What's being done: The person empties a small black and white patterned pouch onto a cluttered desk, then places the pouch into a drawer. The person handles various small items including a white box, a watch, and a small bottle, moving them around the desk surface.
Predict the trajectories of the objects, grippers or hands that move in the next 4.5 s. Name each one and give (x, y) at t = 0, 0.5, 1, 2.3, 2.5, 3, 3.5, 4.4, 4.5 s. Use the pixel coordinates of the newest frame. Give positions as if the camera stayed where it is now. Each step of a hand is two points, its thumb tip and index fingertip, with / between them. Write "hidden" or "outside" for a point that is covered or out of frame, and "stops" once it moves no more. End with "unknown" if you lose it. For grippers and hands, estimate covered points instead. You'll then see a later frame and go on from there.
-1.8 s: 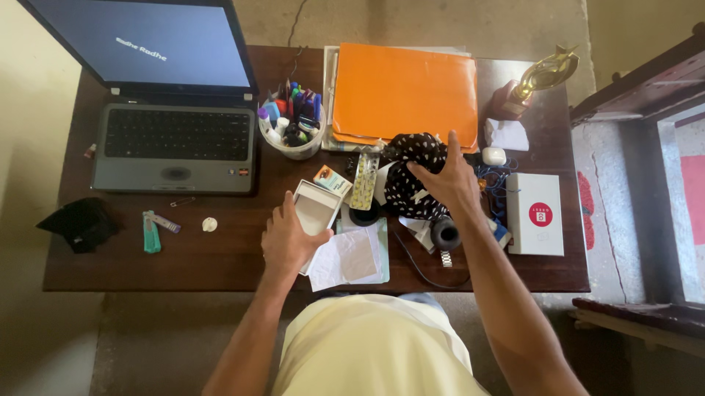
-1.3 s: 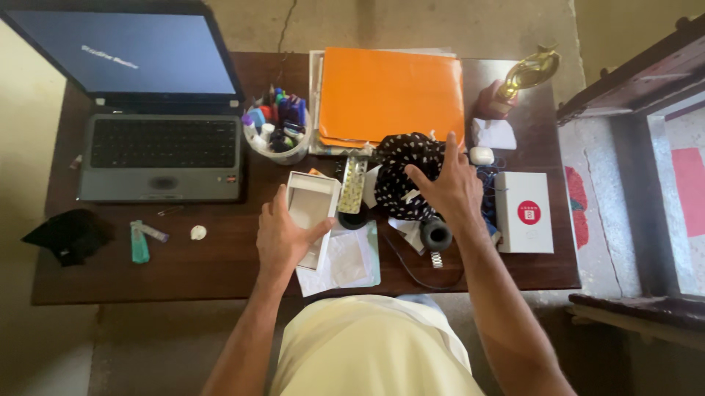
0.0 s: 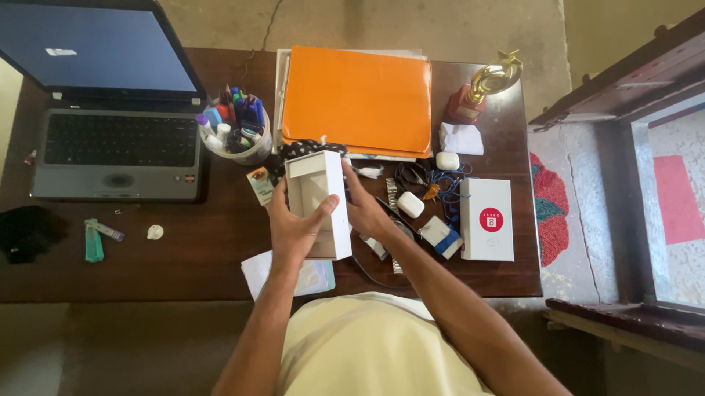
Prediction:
open white box base: (318, 205) (322, 204) (368, 198) (387, 203) (388, 204) (375, 220) stops
white box lid with red logo: (488, 219) (488, 219) (488, 219) (486, 215) (488, 215) (529, 197) (429, 182) (374, 183) (380, 188)
black and white patterned cloth pouch: (308, 154) (298, 181) stops
left hand: (336, 199)/(297, 176) (332, 198)/(284, 176) (365, 200)/(315, 167) (393, 208)/(342, 165) (396, 208)/(343, 168) (378, 195)/(342, 175) (345, 172)/(357, 180) (359, 225)/(337, 197) (357, 224)/(346, 205)
right hand: (334, 198)/(345, 159) (346, 192)/(343, 171) (420, 193)/(419, 180) (453, 229)/(515, 198) (461, 228)/(522, 202) (521, 203)/(540, 197) (425, 227)/(460, 159) (391, 199)/(410, 168) (392, 203)/(408, 170)

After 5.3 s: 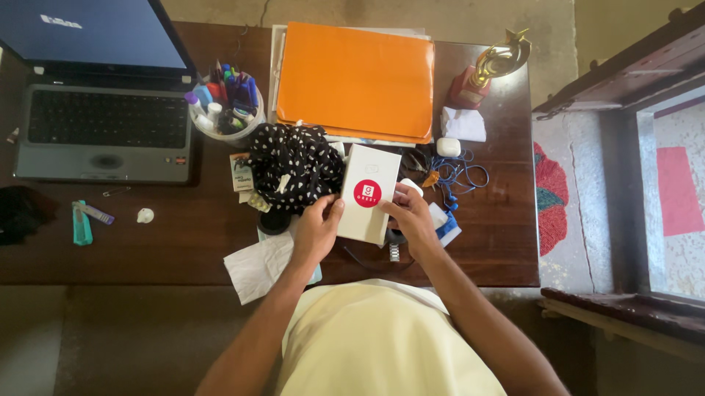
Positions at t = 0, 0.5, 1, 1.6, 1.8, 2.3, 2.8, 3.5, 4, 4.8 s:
left hand: (342, 202)/(338, 199) (342, 199)/(339, 199) (344, 197)/(338, 200) (345, 198)/(336, 202) (341, 198)/(336, 202) (332, 201)/(322, 198) (343, 221)/(338, 219) (376, 247)/(372, 244) (398, 297)/(397, 290) (402, 284)/(383, 267)
right hand: (382, 204)/(388, 187) (381, 201)/(389, 187) (379, 202)/(386, 196) (378, 202)/(390, 210) (379, 202)/(391, 203) (420, 204)/(421, 205) (447, 217)/(445, 219) (437, 260)/(437, 257) (421, 292)/(419, 285) (404, 288)/(405, 259)

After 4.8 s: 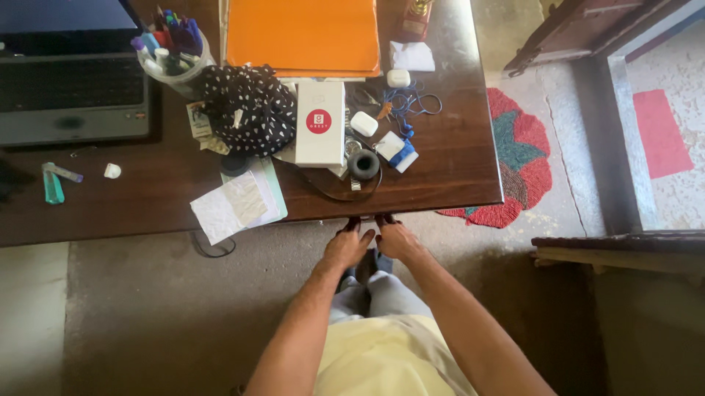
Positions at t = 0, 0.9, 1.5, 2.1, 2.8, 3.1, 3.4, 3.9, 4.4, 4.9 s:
dark wooden drawer: (369, 217) (374, 231) (373, 233) (374, 248) (375, 259) stops
left hand: (373, 231)/(357, 220) (372, 265)/(367, 262) (362, 243)/(351, 250) (361, 264)/(353, 268) (366, 294)/(358, 301) (364, 295)/(357, 301) (362, 289)/(353, 298) (317, 157)/(314, 168) (287, 131)/(272, 84) (261, 129)/(255, 102)
right hand: (378, 238)/(378, 212) (385, 272)/(384, 262) (387, 248)/(396, 249) (394, 262)/(402, 267) (399, 291)/(406, 291) (399, 293)/(405, 292) (395, 292)/(399, 291) (349, 188)/(350, 180) (336, 138)/(337, 123) (347, 147)/(347, 130)

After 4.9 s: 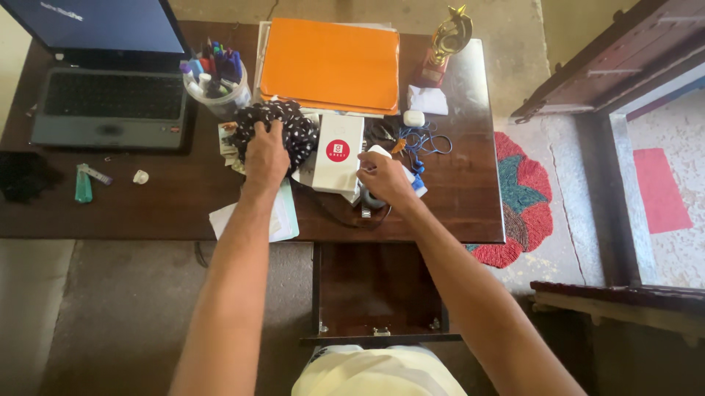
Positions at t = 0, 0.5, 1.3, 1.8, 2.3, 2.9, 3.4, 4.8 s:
black and white patterned cloth pouch: (275, 134) (299, 110) (383, 261) (385, 267) (384, 256) (383, 265) (388, 271) (356, 238)
left hand: (281, 148)/(278, 124) (293, 131)/(276, 110) (370, 267)/(366, 240) (366, 266)/(356, 247) (374, 278)/(363, 256) (376, 286)/(362, 260) (354, 291)/(354, 264) (348, 273)/(334, 240)
right hand: (359, 172)/(360, 156) (378, 161)/(378, 151) (381, 248)/(380, 234) (387, 257)/(385, 243) (380, 265)/(400, 233) (392, 275)/(389, 264) (383, 301)/(382, 271) (344, 262)/(336, 240)

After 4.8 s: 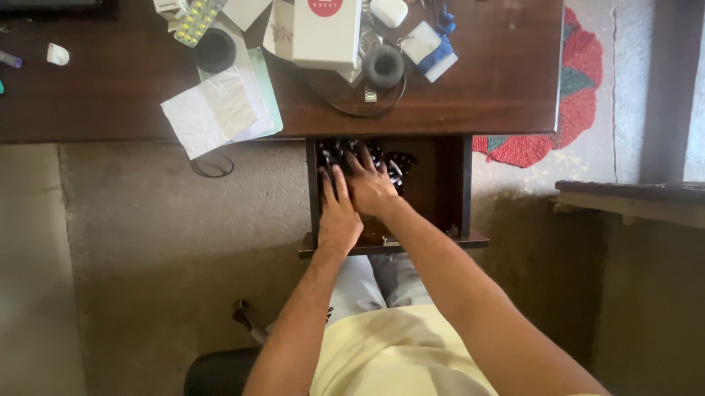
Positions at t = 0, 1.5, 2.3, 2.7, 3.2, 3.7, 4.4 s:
black and white patterned cloth pouch: (361, 165) (353, 202) (407, 232) (411, 227) (423, 240) (416, 233) (414, 230)
left hand: (351, 209)/(333, 170) (334, 196)/(337, 167) (386, 233)/(378, 224) (386, 237)/(376, 245) (388, 263)/(387, 248) (387, 260)/(385, 245) (358, 227)/(360, 234)
right hand: (346, 196)/(336, 168) (332, 200)/(327, 175) (406, 234)/(413, 222) (421, 236)/(415, 213) (430, 236)/(413, 227) (410, 229)/(400, 220) (406, 229)/(403, 219)

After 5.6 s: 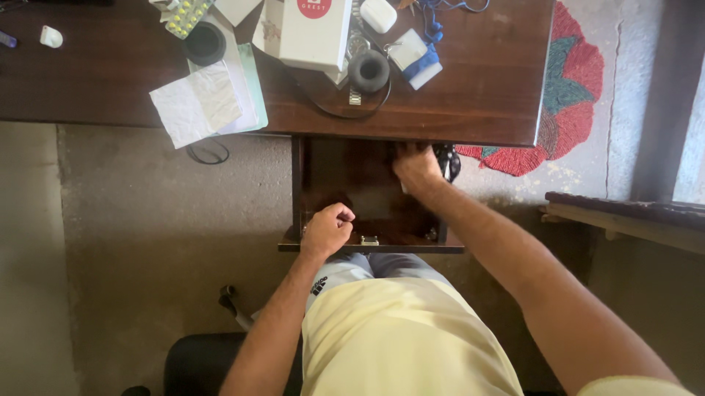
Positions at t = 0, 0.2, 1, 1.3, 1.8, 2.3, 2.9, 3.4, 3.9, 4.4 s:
black and white patterned cloth pouch: (435, 163) (432, 163) (407, 222) (389, 220) (364, 177) (349, 161) (348, 193) (394, 220) (354, 219) (347, 205)
left hand: (347, 224)/(350, 217) (346, 224)/(350, 217) (353, 222)/(352, 217) (350, 220)/(348, 209) (346, 218)/(345, 212) (348, 213)/(347, 209) (338, 212)/(338, 209) (341, 214)/(340, 209) (303, 207)/(286, 191) (300, 198)/(300, 194)
right hand: (410, 179)/(407, 163) (411, 163)/(408, 142) (399, 228)/(397, 215) (377, 212)/(376, 188) (367, 190)/(372, 159) (336, 162)/(346, 136) (353, 221)/(334, 208) (399, 215)/(400, 205) (348, 235)/(355, 221) (343, 197)/(347, 181)

